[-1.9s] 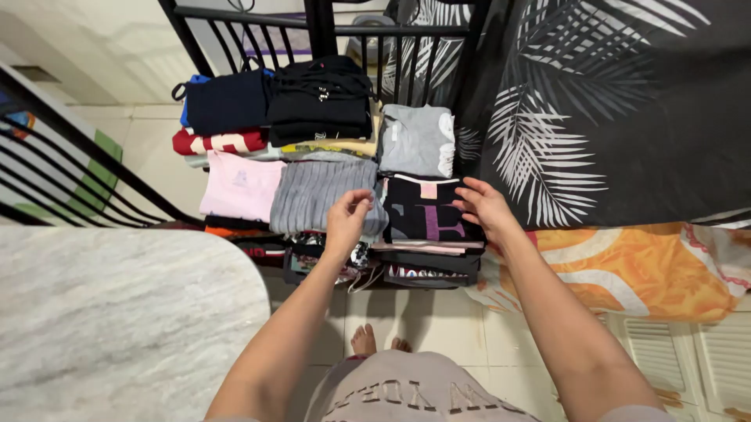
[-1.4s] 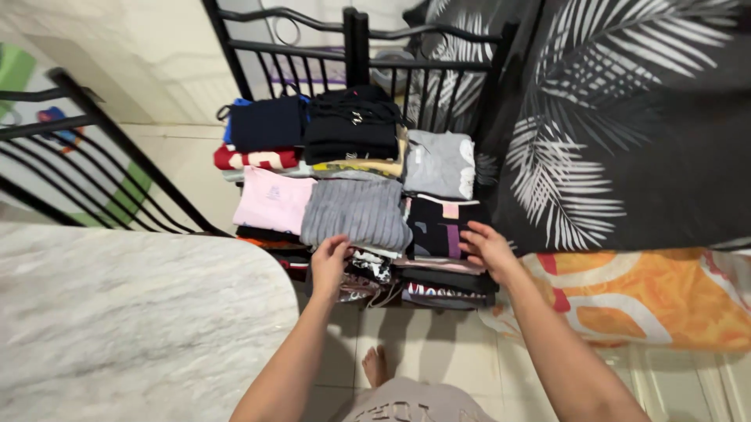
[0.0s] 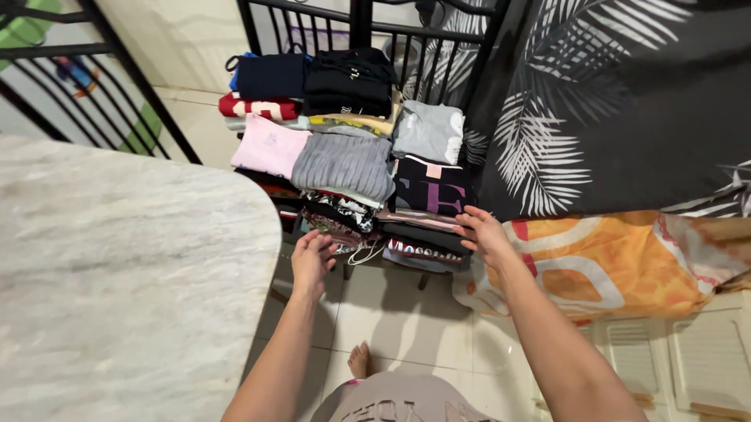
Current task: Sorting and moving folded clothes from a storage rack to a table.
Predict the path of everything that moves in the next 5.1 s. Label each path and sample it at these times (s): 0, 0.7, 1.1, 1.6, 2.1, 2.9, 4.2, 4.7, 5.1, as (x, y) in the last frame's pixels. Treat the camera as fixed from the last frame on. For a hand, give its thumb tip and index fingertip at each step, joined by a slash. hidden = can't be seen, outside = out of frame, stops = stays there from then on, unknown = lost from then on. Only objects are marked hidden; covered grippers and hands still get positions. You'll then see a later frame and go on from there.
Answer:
black shirt with purple letter print: (429, 190) (429, 190) (427, 191) (425, 166) (286, 244) (146, 306) (110, 308) stops
left hand: (318, 237)/(318, 231) (322, 230)/(322, 225) (370, 208)/(370, 206) (383, 179)/(430, 181) (258, 279)/(241, 258) (161, 326)/(118, 321) (336, 251)/(339, 241) (373, 253)/(371, 247) (383, 255)/(380, 250)
right hand: (465, 215)/(465, 207) (475, 204)/(463, 214) (458, 188)/(455, 191) (469, 148)/(457, 152) (312, 213)/(308, 212) (165, 313)/(146, 295) (439, 232)/(440, 231) (460, 206)/(453, 220) (451, 200)/(447, 202)

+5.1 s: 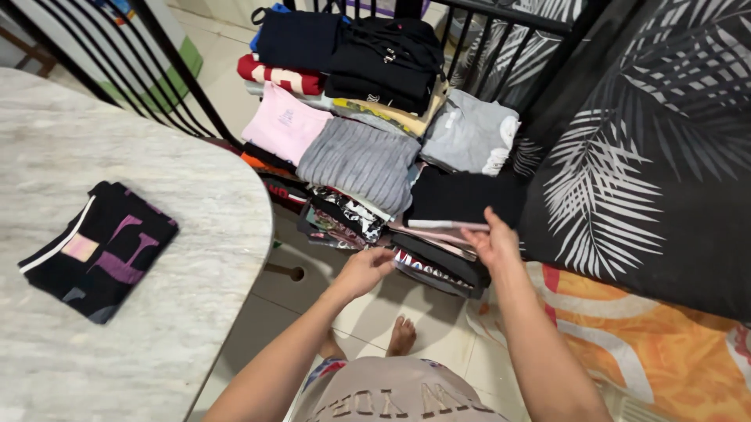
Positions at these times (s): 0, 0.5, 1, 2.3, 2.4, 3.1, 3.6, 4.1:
black shirt with purple letter print: (103, 251) (103, 251) (103, 251) outside outside (123, 188) (126, 193) (68, 165)
black garment with pale band: (462, 202) (392, 174) (146, 237) outside outside outside hidden hidden
left hand: (393, 264)/(391, 255) (320, 238)/(368, 241) (120, 271)/(126, 251) outside outside (52, 221)/(17, 210) (128, 214)/(91, 189) (94, 181)/(54, 159)
right hand: (487, 208)/(481, 209) (446, 163)/(435, 170) (209, 203)/(203, 196) (96, 232)/(140, 258) (48, 209)/(79, 242) (122, 173)/(120, 134) (130, 199)/(119, 172) (162, 194)/(155, 169)

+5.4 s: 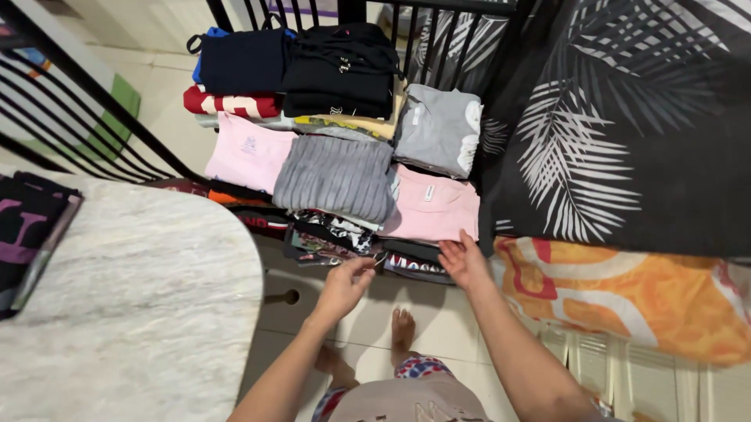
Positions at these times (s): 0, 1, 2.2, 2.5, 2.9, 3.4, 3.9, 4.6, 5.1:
plain pink shirt: (432, 207) (405, 167) (80, 411) (85, 417) (77, 418) (55, 408) stops
pink shirt with black stripes: hidden (433, 229) (433, 229) (433, 229) (433, 229) (433, 229) (433, 229) (429, 206) (448, 196)
left hand: (371, 272)/(372, 261) (331, 205)/(389, 202) outside outside outside (97, 372)/(79, 363) (332, 242)/(332, 232) (383, 268)/(382, 263) (389, 253)/(399, 260)
right hand: (462, 230)/(454, 236) (454, 175)/(440, 169) (112, 374)/(92, 363) outside outside/(62, 392) (165, 331)/(160, 315) (386, 224)/(385, 216) (452, 220)/(450, 224) (483, 200)/(477, 195)

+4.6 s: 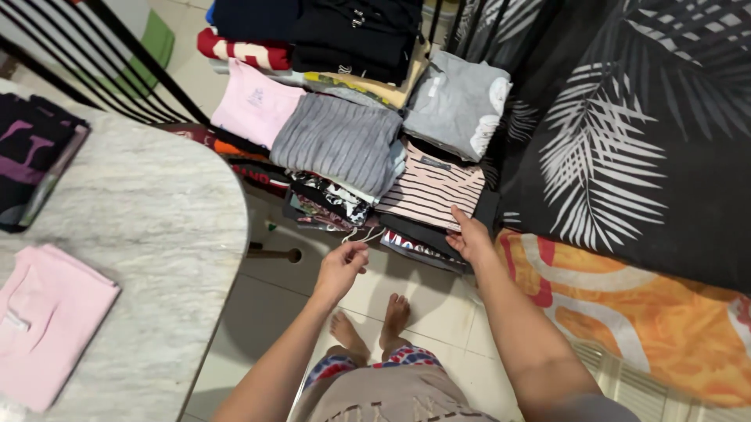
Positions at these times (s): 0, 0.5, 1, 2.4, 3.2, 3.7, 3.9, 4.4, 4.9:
pink shirt with black stripes: (432, 190) (445, 184) (330, 240) (76, 309) outside outside outside stops
left hand: (365, 251)/(366, 246) (372, 237)/(384, 245) (256, 272)/(282, 254) outside outside outside outside (124, 330)/(130, 317) (209, 289)/(216, 278)
right hand: (454, 208)/(452, 213) (483, 195)/(477, 188) (383, 243)/(366, 235) (65, 301)/(67, 274) (24, 237)/(29, 200) (28, 215)/(27, 176) (61, 227)/(68, 195) (219, 263)/(234, 245) (303, 244)/(309, 229)

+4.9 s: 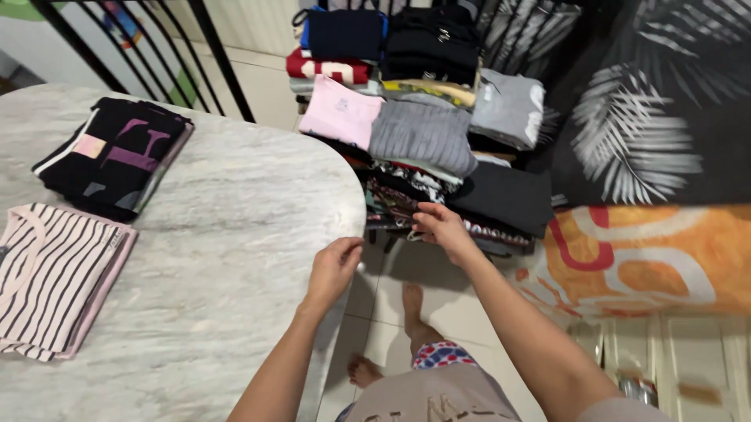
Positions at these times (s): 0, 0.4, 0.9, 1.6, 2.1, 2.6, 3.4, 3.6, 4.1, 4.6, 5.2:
light pink shirt with blue print: (340, 113) (340, 113) (351, 98) (306, 61) (310, 180) (146, 231) (60, 269) (49, 267) (50, 268) (44, 276) (44, 276)
left hand: (359, 249)/(360, 241) (342, 176)/(341, 172) (323, 169)/(320, 167) (276, 155)/(298, 155) (287, 200)/(281, 195) (84, 280)/(63, 272) (13, 324)/(0, 326) (5, 310)/outside (91, 268)/(65, 251) (270, 187)/(266, 178) (446, 187)/(444, 181)
right hand: (420, 216)/(418, 206) (363, 140)/(361, 132) (362, 120)/(352, 99) (341, 87)/(331, 76) (325, 166)/(326, 138) (147, 191)/(154, 196) (73, 234)/(71, 214) (83, 234)/(82, 217) (166, 203)/(166, 192) (335, 159)/(334, 153) (535, 216)/(529, 217)

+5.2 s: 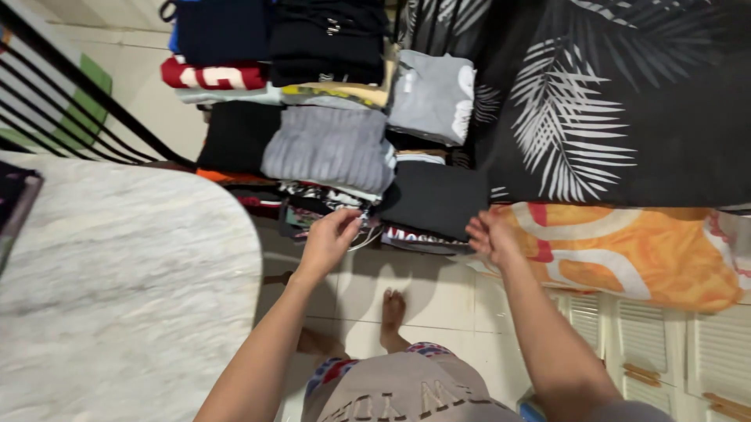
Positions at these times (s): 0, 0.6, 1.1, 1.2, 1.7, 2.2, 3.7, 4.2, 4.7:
dark gray folded garment: (434, 199) (437, 189) (461, 173) (473, 171) (416, 225) (241, 292) outside outside outside
left hand: (358, 222)/(356, 213) (363, 245)/(360, 235) (366, 248)/(364, 237) (365, 242)/(362, 232) (374, 217)/(391, 213) (197, 326)/(226, 301) outside outside outside
right hand: (479, 216)/(473, 217) (456, 201)/(440, 214) (473, 184)/(473, 182) (490, 185)/(482, 178) (446, 180)/(421, 186) (307, 210)/(279, 241) (123, 409)/(118, 410) outside outside

